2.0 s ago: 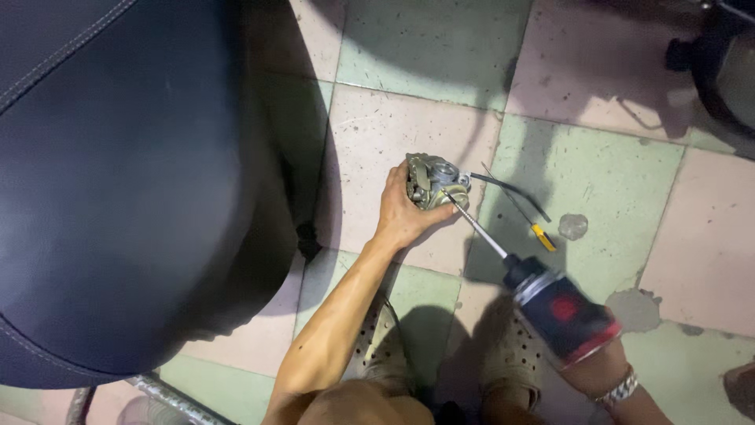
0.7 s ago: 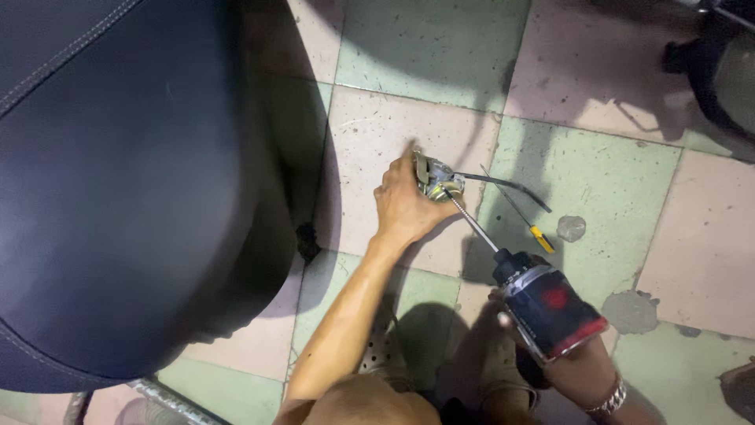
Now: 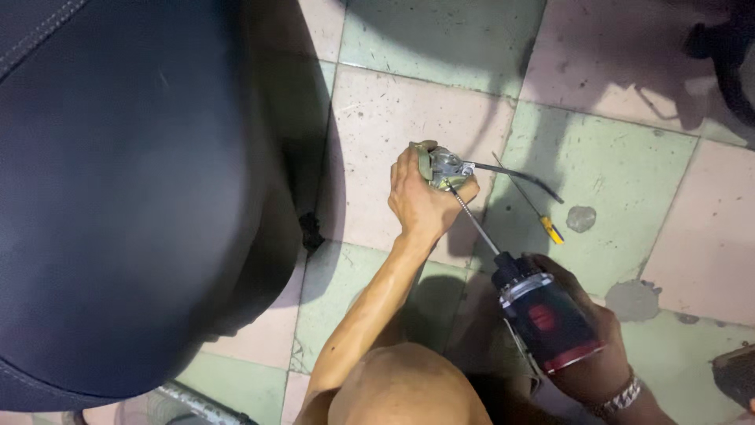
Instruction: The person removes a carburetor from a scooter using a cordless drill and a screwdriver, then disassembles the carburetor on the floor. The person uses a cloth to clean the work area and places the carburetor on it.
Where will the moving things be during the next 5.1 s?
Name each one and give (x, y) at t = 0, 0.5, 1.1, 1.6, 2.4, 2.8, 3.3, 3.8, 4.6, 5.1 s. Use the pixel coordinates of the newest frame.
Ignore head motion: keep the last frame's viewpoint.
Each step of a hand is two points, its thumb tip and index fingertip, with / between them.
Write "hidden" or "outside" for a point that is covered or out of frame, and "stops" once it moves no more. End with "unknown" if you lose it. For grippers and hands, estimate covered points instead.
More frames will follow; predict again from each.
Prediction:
metal carburetor with black hose: (442, 168) (429, 175) (444, 235) (443, 233) (453, 247) (464, 244) (452, 229) (451, 228) (455, 229) (468, 223)
black and red cordless drill: (545, 316) (558, 323) (584, 322) (587, 322) (637, 363) (570, 371) (538, 379) (547, 375) (525, 368) (536, 332)
round gold carburetor cap: hidden hidden (448, 246) (449, 238) (449, 255) (464, 262) (456, 245) (454, 243) (459, 245) (471, 242)
left hand: (468, 182)/(432, 149) (457, 179)/(419, 152) (462, 242)/(426, 198) (461, 235)/(426, 200) (454, 275)/(429, 221) (477, 267)/(444, 214) (473, 239)/(428, 209) (482, 248)/(425, 209) (464, 256)/(432, 209) (470, 265)/(456, 202)
right hand: (513, 324)/(525, 268) (532, 330)/(531, 308) (547, 344)/(538, 326) (558, 344)/(531, 326) (614, 384)/(608, 337) (587, 423)/(596, 344) (536, 415)/(549, 312) (539, 406)/(555, 314) (546, 399)/(541, 297) (546, 390)/(557, 330)

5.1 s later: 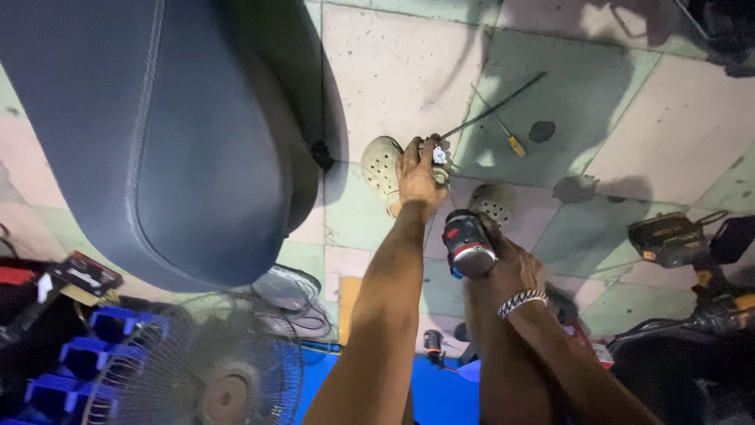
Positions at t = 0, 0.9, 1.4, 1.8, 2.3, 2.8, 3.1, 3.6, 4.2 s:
metal carburetor with black hose: (438, 161) (434, 168) (429, 173) (431, 165) (437, 173) (440, 153) (454, 174) (454, 174) (446, 163)
black and red cordless drill: (468, 242) (462, 260) (454, 255) (457, 250) (460, 261) (474, 275) (546, 300) (555, 300) (544, 281)
left hand: (440, 188)/(431, 141) (437, 192)/(423, 148) (435, 195)/(422, 152) (436, 191)/(424, 151) (441, 198)/(438, 151) (443, 180)/(442, 170) (479, 49)/(478, 25) (431, 152)/(449, 130) (431, 186)/(437, 166)
right hand: (467, 274)/(482, 240) (477, 272)/(476, 232) (462, 272)/(473, 227) (467, 268)/(474, 217) (469, 288)/(480, 230) (477, 295)/(495, 247) (515, 318)/(560, 260) (523, 320)/(559, 276) (524, 314)/(547, 273)

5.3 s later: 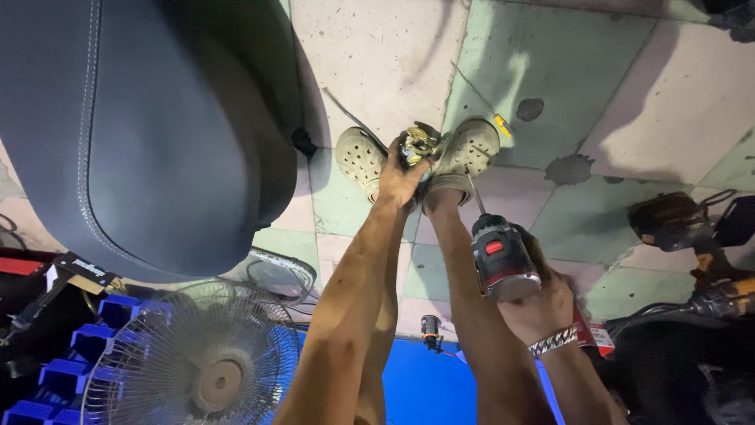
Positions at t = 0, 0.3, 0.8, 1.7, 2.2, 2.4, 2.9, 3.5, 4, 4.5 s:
metal carburetor with black hose: (419, 144) (430, 159) (431, 153) (435, 157) (436, 157) (435, 156) (431, 155) (432, 150) stops
black and red cordless drill: (504, 257) (483, 256) (480, 249) (464, 261) (467, 258) (463, 255) (454, 253) (450, 243) (446, 255) (441, 249)
left hand: (432, 164)/(400, 136) (449, 187)/(409, 153) (452, 186)/(408, 143) (454, 181)/(428, 141) (456, 179)/(425, 140) (454, 179)/(424, 138) (450, 187)/(420, 141) (450, 183)/(421, 133) (451, 182)/(419, 130) (442, 183)/(451, 162)
right hand: (501, 283)/(518, 233) (490, 283)/(502, 231) (482, 284)/(501, 232) (460, 283)/(481, 229) (459, 281)/(480, 226) (460, 275)/(478, 222) (455, 274)/(470, 216) (455, 261)/(470, 210) (455, 271)/(471, 215) (448, 272)/(471, 220)

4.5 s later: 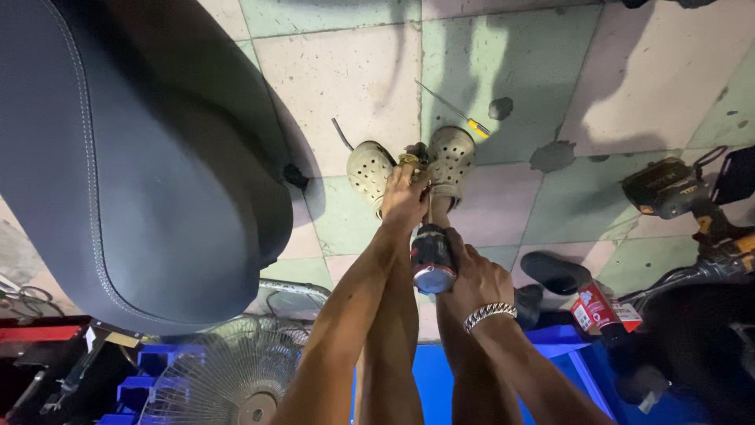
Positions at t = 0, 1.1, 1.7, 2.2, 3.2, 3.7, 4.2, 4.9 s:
metal carburetor with black hose: (415, 162) (422, 184) (422, 184) (422, 184) (422, 184) (422, 184) (422, 184) (428, 181)
black and red cordless drill: (433, 259) (500, 250) (477, 219) (493, 105) (499, 113) stops
round gold carburetor cap: hidden (406, 183) (383, 142) (355, 93) (360, 113) stops
left hand: (428, 193)/(432, 172) (421, 178)/(418, 169) (398, 126)/(404, 126) (388, 133)/(385, 124) (356, 156)/(348, 148) outside (320, 128)/(309, 117) (428, 222)/(429, 204)
right hand: (440, 280)/(455, 227) (500, 263)/(508, 218) (481, 228)/(475, 191) (500, 124)/(510, 78) (413, 156)/(411, 138) outside (375, 77)/(361, 60) (444, 182)/(428, 156)

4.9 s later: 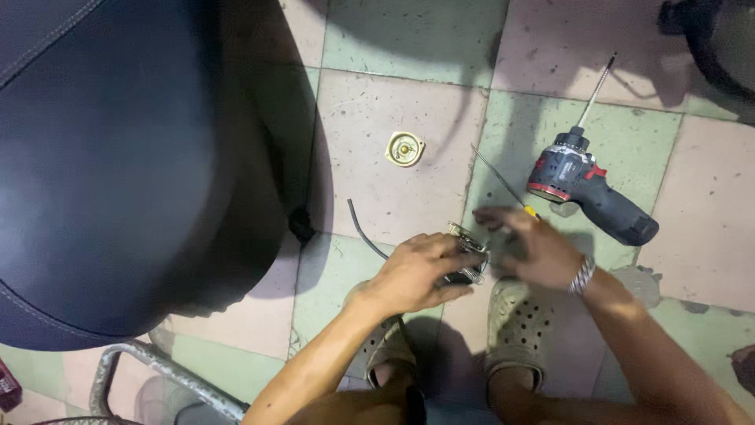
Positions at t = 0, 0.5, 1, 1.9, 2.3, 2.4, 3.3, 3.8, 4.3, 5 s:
metal carburetor with black hose: (467, 257) (454, 262) (451, 257) (449, 247) (445, 243) (445, 243) (441, 247) (446, 255) (444, 253) (471, 249)
small metal coil spring: (470, 274) (390, 75) hidden hidden hidden hidden hidden hidden hidden hidden
black diaphragm slide with needle: (461, 270) (460, 271) (458, 268) (450, 252) (445, 253) (445, 252) (402, 193) (466, 10) outside hidden
left hand: (468, 289)/(475, 260) (402, 75)/(393, 65) outside (437, 270)/(445, 256) (437, 274)/(435, 260) (436, 272)/(433, 258) (384, 203)/(392, 195) (456, 50)/outside outside (426, 211)/(443, 207)
right hand: (493, 254)/(478, 211) (450, 294)/(466, 228) (446, 290)/(467, 222) (446, 275)/(450, 226) (447, 275)/(454, 215) (447, 274)/(454, 214) (446, 275)/(467, 213) (453, 280)/(474, 218) (456, 279)/(475, 224) (473, 283)/(497, 225)

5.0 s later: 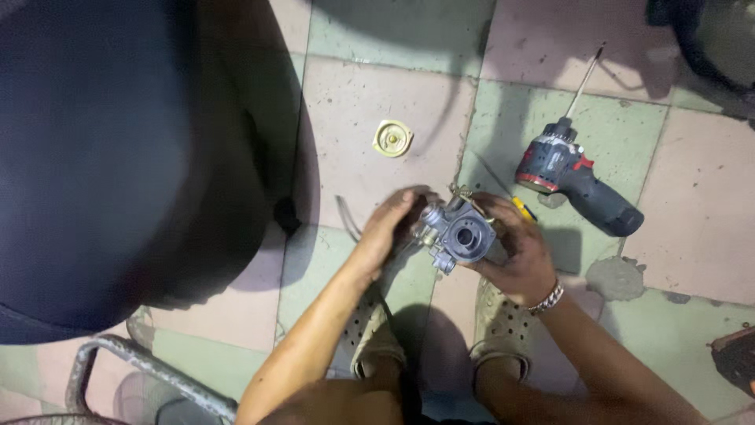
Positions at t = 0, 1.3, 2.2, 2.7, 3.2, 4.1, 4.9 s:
metal carburetor with black hose: (457, 233) (449, 233) (409, 227) (407, 208) (375, 188) (364, 181) (364, 182)
black and red cordless drill: (557, 166) (557, 166) (557, 156) (559, 177) (502, 294) (506, 296) (479, 310)
left hand: (410, 192)/(428, 189) (416, 214)/(429, 201) (376, 208)/(416, 202) (384, 186)/(423, 187) (346, 175)/(382, 174) (332, 170)/(367, 167) (330, 168)/(369, 167)
right hand: (457, 264)/(481, 204) (452, 208)/(459, 197) (521, 193)/(548, 158) (550, 212)/(568, 180) (482, 310)/(477, 295) (485, 312)/(476, 295) (471, 309)/(470, 274)

